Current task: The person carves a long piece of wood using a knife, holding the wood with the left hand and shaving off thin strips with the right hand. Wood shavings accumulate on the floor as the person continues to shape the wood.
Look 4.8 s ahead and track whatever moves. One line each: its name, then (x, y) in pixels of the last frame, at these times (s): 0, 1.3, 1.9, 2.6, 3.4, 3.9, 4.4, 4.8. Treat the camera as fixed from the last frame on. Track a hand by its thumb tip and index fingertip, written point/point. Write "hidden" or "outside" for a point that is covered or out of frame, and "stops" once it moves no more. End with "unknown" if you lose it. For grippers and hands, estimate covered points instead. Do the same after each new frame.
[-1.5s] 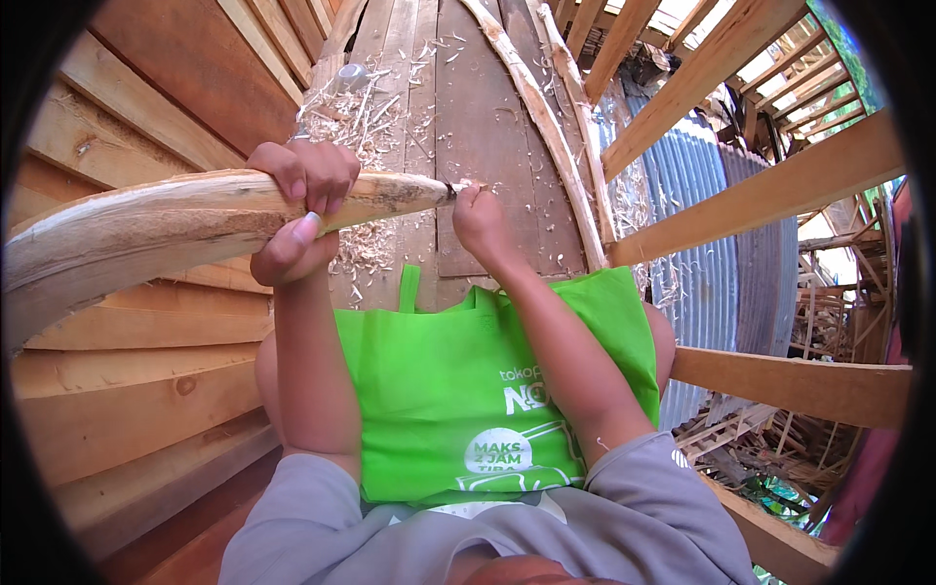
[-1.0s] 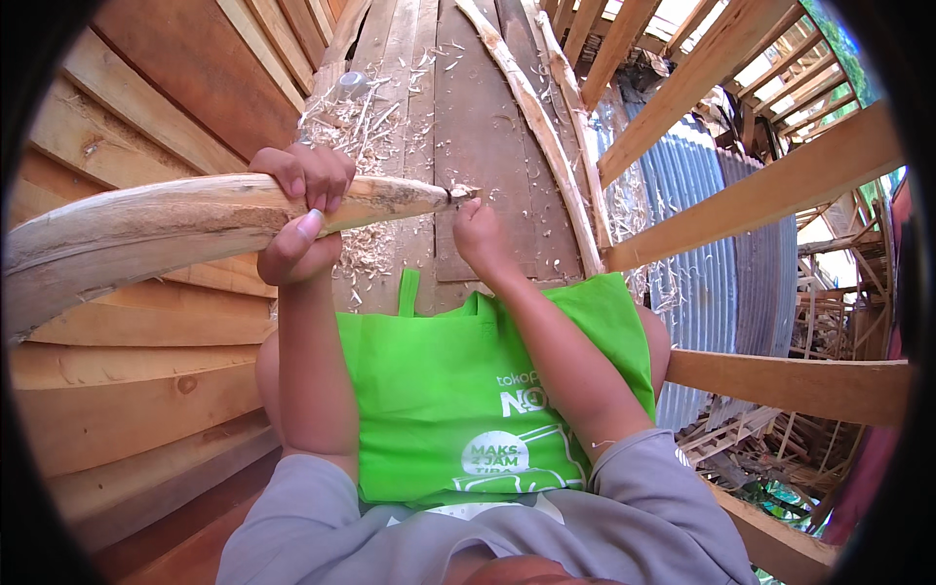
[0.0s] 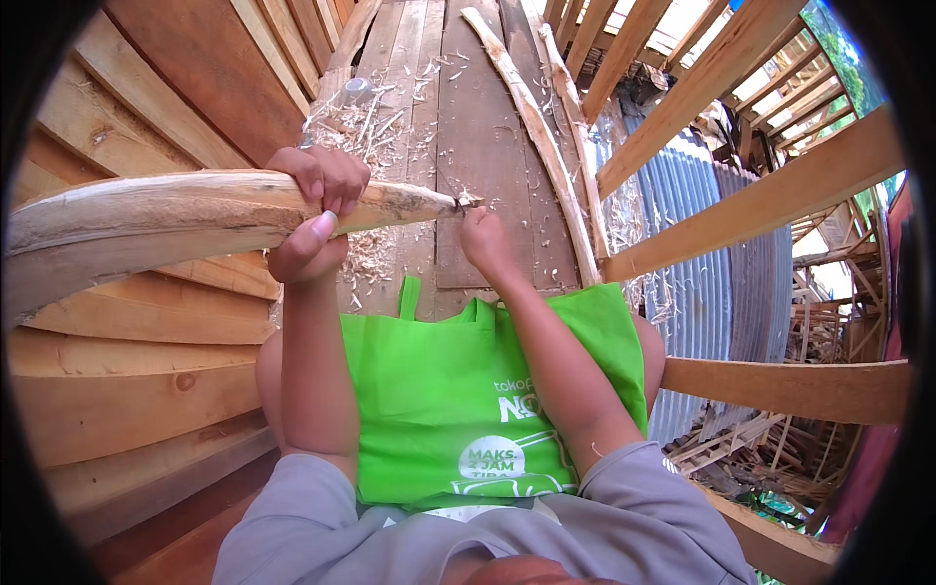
carving knife: (456, 203) (463, 205) (464, 206) (469, 186) (463, 185) (463, 186) (576, 200) (478, 163)
right hand: (474, 208)/(469, 237) (480, 208)/(476, 237) (484, 205)/(487, 232) (484, 208)/(478, 222) (466, 202)/(470, 232) (467, 198)/(473, 230) (555, 191)/(532, 209) (472, 183)/(474, 203)

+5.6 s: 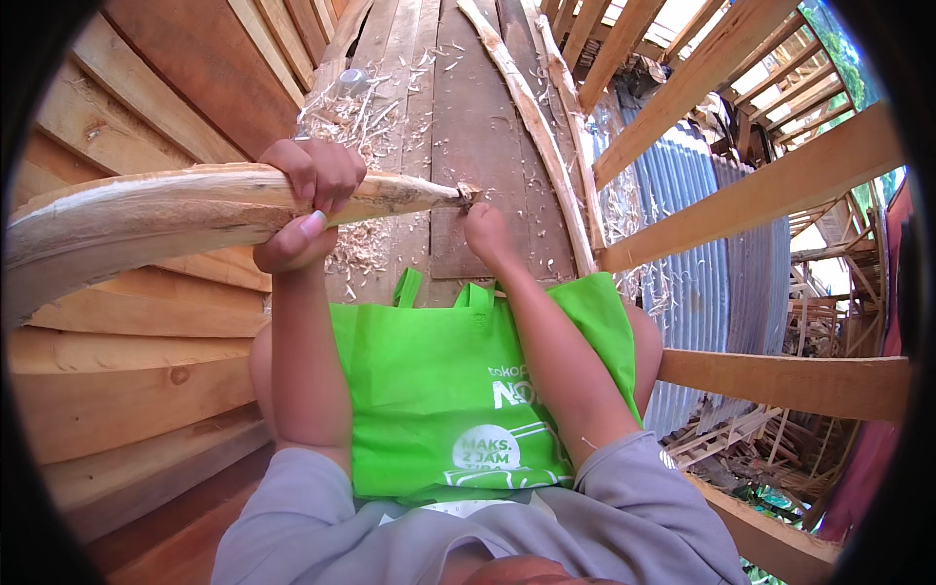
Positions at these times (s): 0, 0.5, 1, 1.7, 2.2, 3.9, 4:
carving knife: (462, 195) (460, 193) (439, 195) (459, 194) (450, 174) (461, 192) (456, 192)
left hand: (313, 225)/(298, 191) (315, 216)/(298, 183) (311, 200)/(290, 168) (318, 203)/(297, 170) stops

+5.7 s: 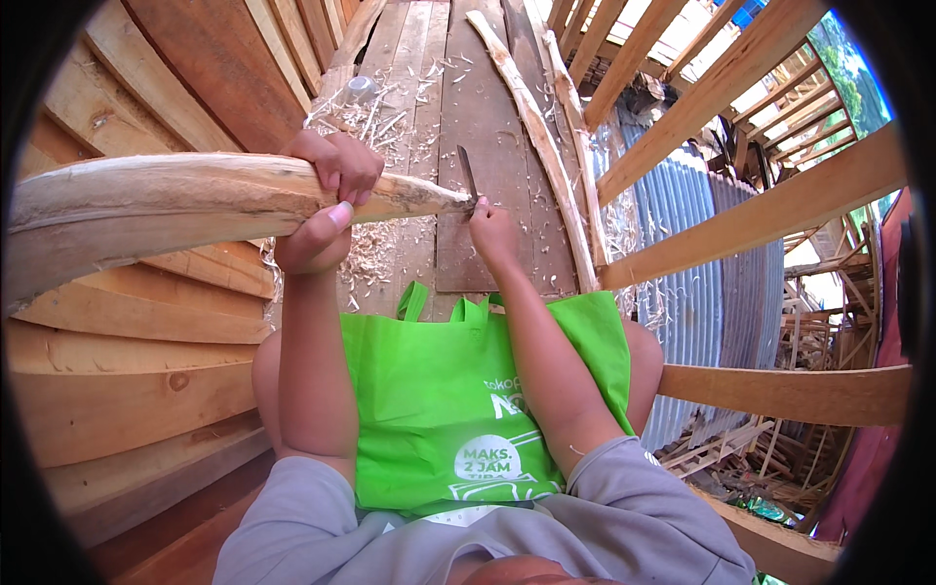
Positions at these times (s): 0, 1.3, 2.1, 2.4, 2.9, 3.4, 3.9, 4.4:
carving knife: (469, 180) (492, 166) (495, 165) (474, 177) (475, 183) (467, 181) stops
left hand: (340, 216)/(322, 180) (340, 217)/(322, 182) (342, 215)/(324, 181) (341, 218)/(325, 184) (339, 222)/(327, 191) (333, 218)/(328, 154) (353, 208)/(346, 174) (359, 183)/(345, 174)
right hand: (484, 198)/(478, 220) (495, 182)/(492, 214) (495, 183)/(488, 207) (480, 198)/(482, 229) (486, 199)/(492, 231) (482, 196)/(483, 227) (486, 209)/(490, 239) (492, 204)/(485, 231)

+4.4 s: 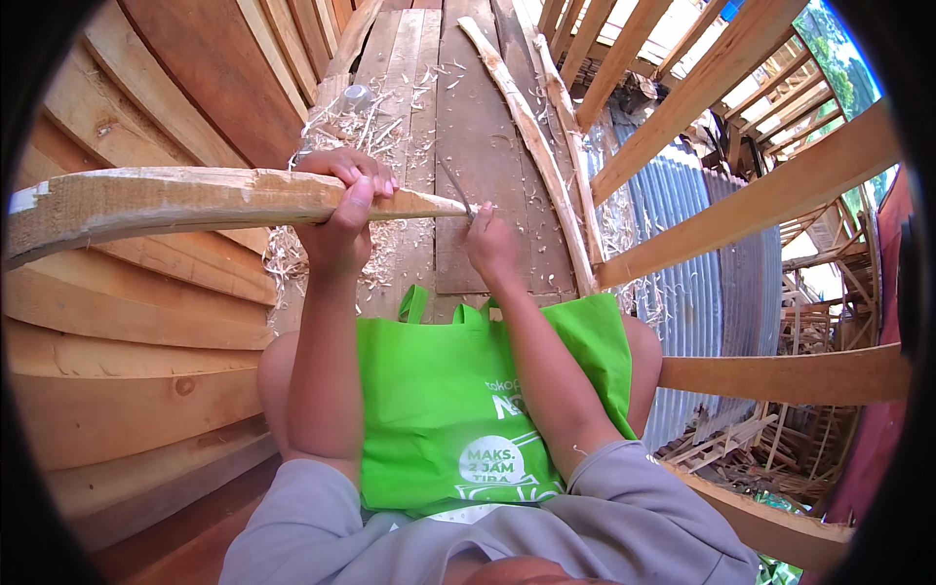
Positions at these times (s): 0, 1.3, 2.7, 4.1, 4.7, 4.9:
carving knife: (459, 190) (458, 188) (474, 200) (496, 182) (533, 178) (494, 186)
right hand: (488, 206)/(482, 233) (487, 213)/(478, 236) (481, 234)/(484, 242) (516, 206)/(499, 224) (494, 210)/(494, 231) (499, 214)/(501, 230)

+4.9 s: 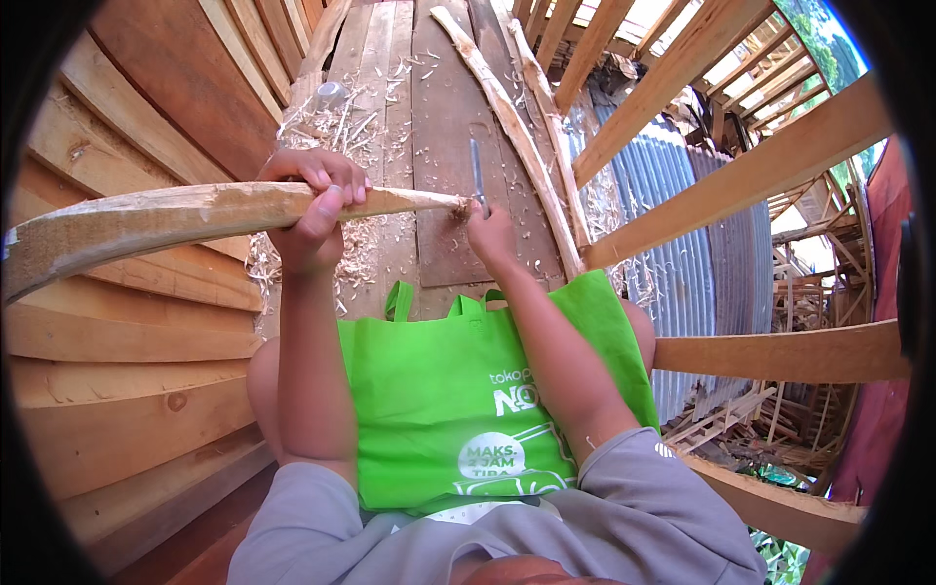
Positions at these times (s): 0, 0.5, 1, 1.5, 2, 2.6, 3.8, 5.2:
long tapered piece of wood: (257, 206) (266, 199) (264, 201) (265, 197) (256, 206) (260, 187) (252, 180) (251, 186)
carving knife: (477, 174) (488, 177) (484, 180) (497, 188) (498, 205) (467, 194) (454, 198) (462, 150)
left hand: (333, 199)/(318, 181) (333, 198)/(318, 180) (334, 197)/(320, 179) (327, 178)/(317, 168) (321, 182)/(313, 171) (328, 168)/(312, 158) (326, 143)/(305, 138) (324, 157)/(307, 147)
right hand: (484, 202)/(487, 218) (479, 207)/(484, 219) (482, 212)/(488, 219) (469, 220)/(471, 227) (448, 223)/(453, 229) (439, 224)/(443, 230) (452, 203)/(458, 204) (467, 192)/(470, 196)

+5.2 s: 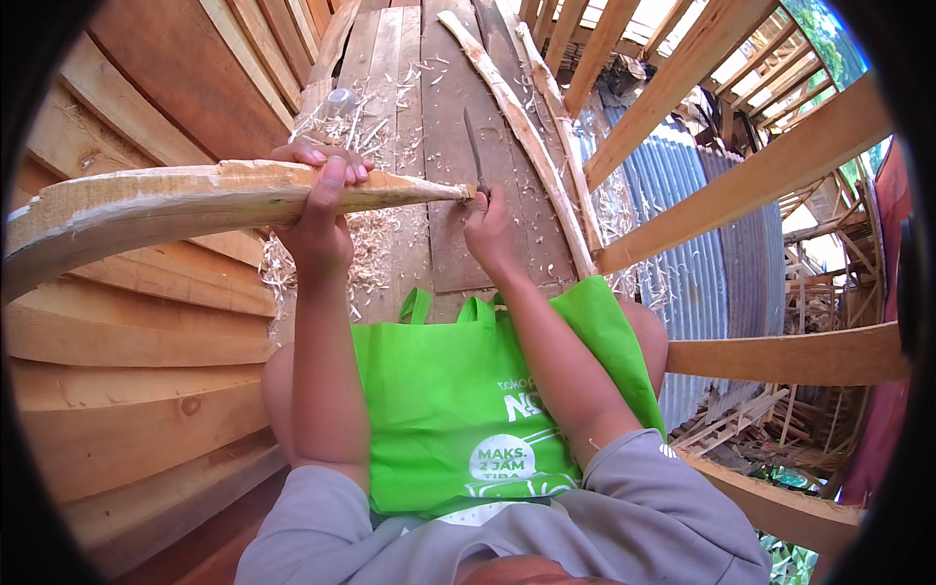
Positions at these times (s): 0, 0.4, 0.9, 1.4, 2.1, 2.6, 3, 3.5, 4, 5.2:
long tapered piece of wood: (265, 195) (273, 190) (278, 191) stops
carving knife: (475, 155) (480, 173) (473, 176) (475, 175) (479, 172) (469, 173) (469, 174) (473, 174) (484, 171) (467, 173)
left hand: (337, 166)/(320, 155) (343, 182)/(327, 163) stops
right hand: (481, 197)/(484, 201) (490, 202)/(486, 214) (482, 205)/(478, 216) (471, 191)/(474, 216) (486, 196)/(478, 213) (479, 197)/(474, 209) (474, 198)/(476, 208) (471, 194)/(473, 219) (486, 194)/(481, 218) (479, 199)/(478, 210)

